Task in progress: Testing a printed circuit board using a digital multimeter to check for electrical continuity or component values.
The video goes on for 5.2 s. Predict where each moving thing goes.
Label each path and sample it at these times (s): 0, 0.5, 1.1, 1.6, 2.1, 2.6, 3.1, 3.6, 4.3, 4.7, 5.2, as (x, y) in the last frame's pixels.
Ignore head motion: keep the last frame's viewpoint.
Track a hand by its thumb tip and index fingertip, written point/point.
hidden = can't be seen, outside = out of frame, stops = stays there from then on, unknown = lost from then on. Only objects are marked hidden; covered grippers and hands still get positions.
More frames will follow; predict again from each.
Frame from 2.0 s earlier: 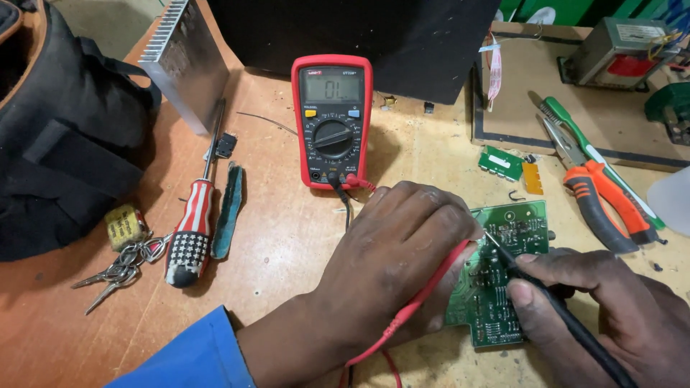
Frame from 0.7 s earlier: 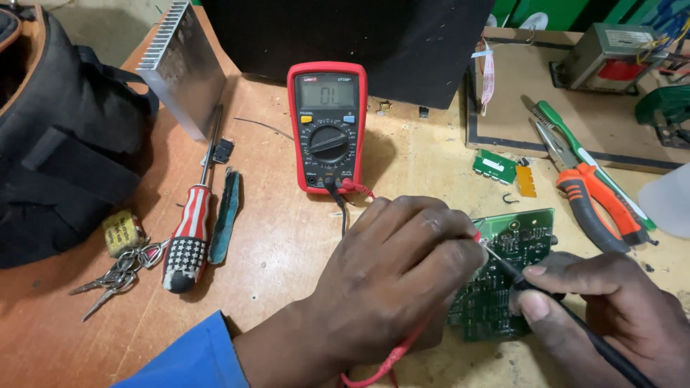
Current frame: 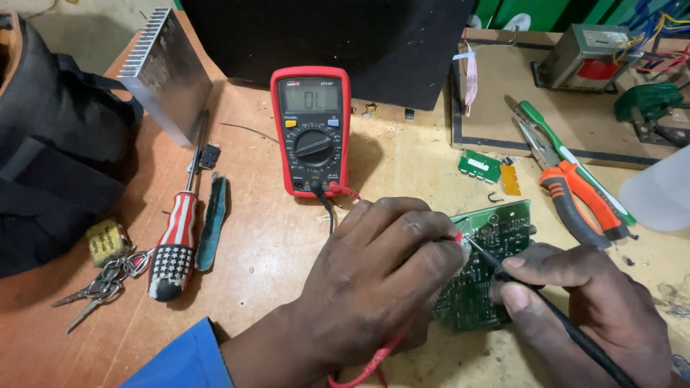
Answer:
green printed circuit board: (482, 267) (481, 267) (474, 265) (469, 271) (468, 271) (469, 273) (467, 272) (473, 272) (474, 267) (476, 273) (476, 277)
red multimeter probe: (423, 299) (423, 295) (412, 269) (405, 265) (408, 267) (408, 268) (408, 265) (407, 262) (406, 258) (421, 259) (439, 178)
black multimeter probe: (534, 299) (535, 296) (534, 284) (526, 276) (525, 277) (528, 279) (527, 278) (552, 267) (557, 226) (542, 233) (580, 226)
left hand: (439, 257)/(460, 251) (440, 252)/(458, 249) (442, 249)/(444, 240) (442, 251)/(437, 238) (442, 254)/(439, 241) (445, 255)/(441, 243) (447, 256)/(441, 244) (444, 255)/(438, 247) (444, 253)/(440, 240) (458, 257)/(455, 242) (476, 205)/(463, 207)
right hand: (507, 283)/(515, 265) (508, 284)/(513, 262) (500, 268)/(504, 248) (488, 257)/(476, 249) (488, 258)/(477, 250) (493, 261)/(488, 252) (489, 261)/(482, 256) (507, 242)/(500, 223) (501, 229)/(497, 209) (494, 237)/(486, 217) (539, 213)/(533, 188)

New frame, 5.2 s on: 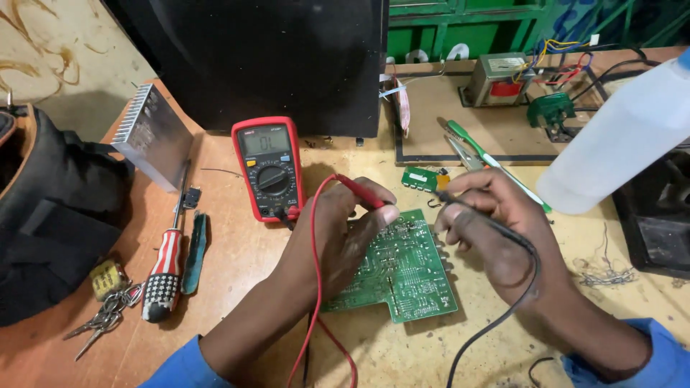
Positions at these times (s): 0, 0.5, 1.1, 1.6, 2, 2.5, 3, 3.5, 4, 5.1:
red multimeter probe: (363, 193) (361, 206) (363, 211) (364, 210) (366, 214) (366, 217) (362, 220) (361, 216) stops
black multimeter probe: (482, 218) (466, 233) (471, 234) (469, 236) (466, 243) (463, 248) (458, 249) (456, 235) stops
left hand: (392, 210)/(388, 213) (388, 220)/(386, 220) (387, 225)/(384, 219) (387, 223)/(381, 220) (388, 227)/(383, 222) (388, 230)/(383, 220) (386, 231)/(383, 217) (381, 225)/(379, 215) (376, 223)/(377, 219) (375, 223)/(377, 216)
right hand: (449, 211)/(446, 192) (437, 231)/(430, 227) (439, 232)/(433, 227) (437, 234)/(431, 228) (429, 240)/(429, 238) (426, 244)/(428, 234) (424, 247)/(420, 227) (418, 234)/(414, 217) (421, 229)/(415, 217) (418, 227)/(409, 217)

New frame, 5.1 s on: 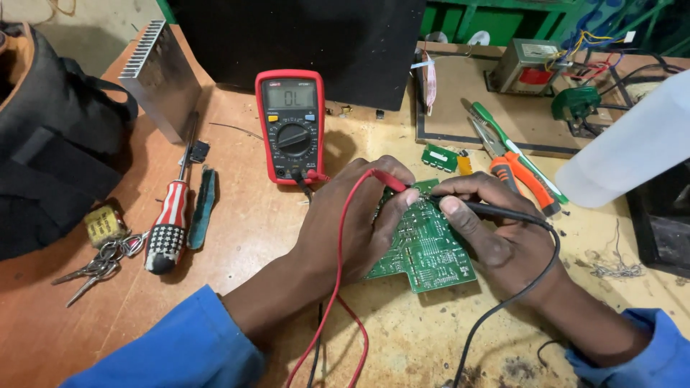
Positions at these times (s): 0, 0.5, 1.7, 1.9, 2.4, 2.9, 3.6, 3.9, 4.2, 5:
green printed circuit board: (423, 239) (414, 219) (421, 205) (421, 207) (417, 209) stops
red multimeter probe: (391, 181) (375, 167) (376, 165) (379, 165) (376, 167) (365, 161) (368, 168) stops
black multimeter probe: (485, 209) (488, 189) (484, 194) (477, 201) (470, 201) stops
left hand: (410, 191)/(408, 186) (398, 173)/(391, 169) (406, 169)/(401, 167) (409, 171)/(405, 166) (406, 176)/(404, 169) (394, 169)/(388, 165) (398, 173)/(396, 170) stops
right hand: (447, 202)/(435, 193) (456, 177)/(443, 171) (451, 188)/(440, 170) (449, 196)/(434, 172) (444, 198)/(431, 176) (444, 195)/(433, 177) (442, 201)/(428, 181) (441, 202)/(428, 179) stops

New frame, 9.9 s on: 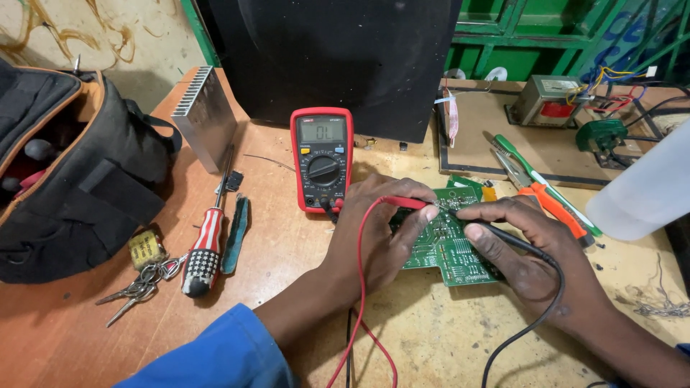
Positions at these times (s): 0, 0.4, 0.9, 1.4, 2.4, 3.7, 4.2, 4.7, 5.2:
red multimeter probe: (406, 203) (402, 199) (403, 200) (406, 201) (387, 195) (380, 189) (382, 189) (397, 204) (396, 203)
black multimeter probe: (503, 236) (500, 234) (499, 234) (497, 232) (500, 236) (491, 244) (491, 243) (499, 237) (497, 236)
left hand: (435, 208)/(434, 206) (429, 205)/(427, 205) (427, 203)/(426, 206) (429, 203)/(428, 205) (416, 202)/(412, 204) (408, 199)/(403, 206) (410, 201)/(404, 205) (428, 210)/(423, 209) (427, 210)/(423, 214)
right hand: (470, 231)/(456, 214) (470, 231)/(458, 207) (468, 235)/(457, 207) (465, 234)/(454, 208) (468, 234)/(454, 213) (463, 243)/(443, 222) (463, 243)/(444, 223) (465, 234)/(450, 213) (466, 237)/(449, 214)

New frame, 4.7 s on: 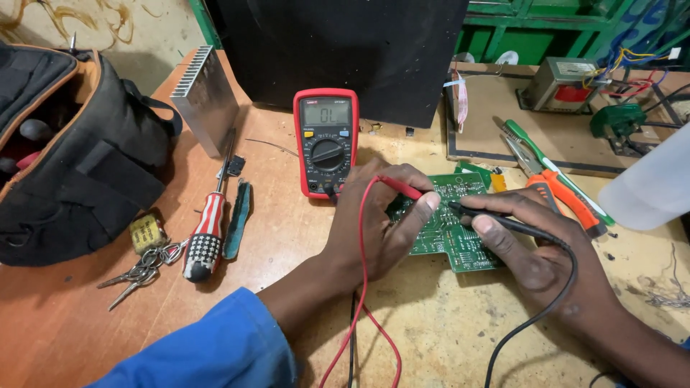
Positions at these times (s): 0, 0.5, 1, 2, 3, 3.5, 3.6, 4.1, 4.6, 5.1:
red multimeter probe: (403, 189) (403, 188) (403, 190) (408, 195) (409, 194) (413, 197) stops
black multimeter probe: (509, 224) (507, 223) (524, 227) (527, 246) (526, 250) (535, 240) (534, 239) (528, 236) (527, 236) (523, 242)
left hand: (436, 196)/(431, 195) (435, 195)/(430, 199) (436, 199)/(432, 197) (443, 205)/(437, 204) (442, 206)/(436, 197) (447, 206)/(443, 200) (448, 206)/(445, 201) (452, 211)/(451, 201) (452, 215)/(453, 206) (448, 207)/(451, 197)
right hand: (474, 220)/(458, 200) (475, 224)/(457, 201) (487, 215)/(479, 205) (479, 225)/(480, 224) (477, 229)/(479, 226) (489, 216)/(489, 213) (488, 216)/(487, 211) (486, 215)/(484, 207) (486, 215)/(483, 209) (480, 222)/(479, 214)

